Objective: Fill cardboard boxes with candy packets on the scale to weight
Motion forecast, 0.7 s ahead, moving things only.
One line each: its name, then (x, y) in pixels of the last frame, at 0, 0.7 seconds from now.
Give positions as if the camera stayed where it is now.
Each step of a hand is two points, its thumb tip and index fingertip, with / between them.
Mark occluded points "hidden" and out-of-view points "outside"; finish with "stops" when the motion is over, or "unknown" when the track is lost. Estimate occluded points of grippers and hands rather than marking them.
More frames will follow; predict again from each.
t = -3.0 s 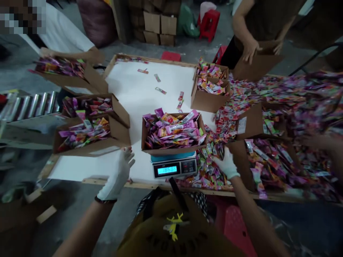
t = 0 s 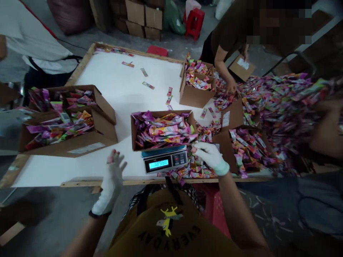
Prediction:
small bunch of pink candy packets: (192, 148) (181, 160)
left hand: (110, 154)/(116, 148) (129, 136)/(123, 120)
right hand: (192, 149)/(193, 153) (188, 168)/(188, 174)

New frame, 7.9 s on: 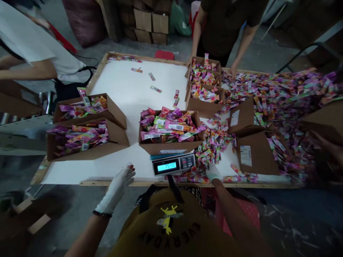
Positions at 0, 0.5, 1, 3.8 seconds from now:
handful of purple candy packets: hidden (237, 141) (218, 109) hidden
left hand: (130, 168)/(132, 167) (133, 168)/(136, 167) (123, 176)/(126, 174) (137, 166)/(139, 160)

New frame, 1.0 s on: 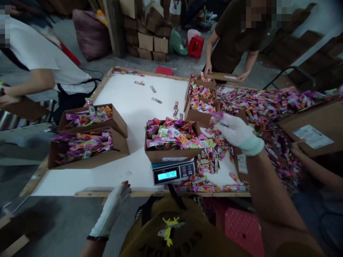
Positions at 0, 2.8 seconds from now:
left hand: (124, 184)/(127, 182) (142, 172)/(143, 166)
right hand: (212, 124)/(208, 123) (221, 155)/(219, 151)

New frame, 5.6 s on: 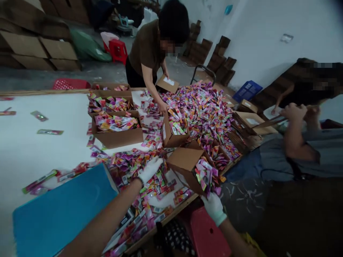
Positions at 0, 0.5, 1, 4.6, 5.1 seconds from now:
cardboard box of pink and orange candy packets: (192, 170) (158, 174) outside outside outside
handful of pink candy packets: hidden hidden hidden (152, 168) outside
right hand: (205, 195)/(202, 197) (182, 198)/(180, 199) (71, 242)/(60, 245) (151, 174)/(151, 169) (13, 230)/outside

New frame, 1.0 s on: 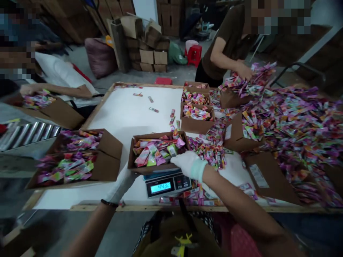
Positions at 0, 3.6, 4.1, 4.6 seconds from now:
handful of pink candy packets: hidden (218, 153) (168, 131) hidden
left hand: (143, 163)/(138, 159) (134, 194)/(137, 194) (129, 195)/(133, 192) (123, 204)/(122, 200)
right hand: (180, 166)/(173, 165) (217, 157)/(217, 153) (175, 144)/(167, 120) (221, 154)/(220, 152)

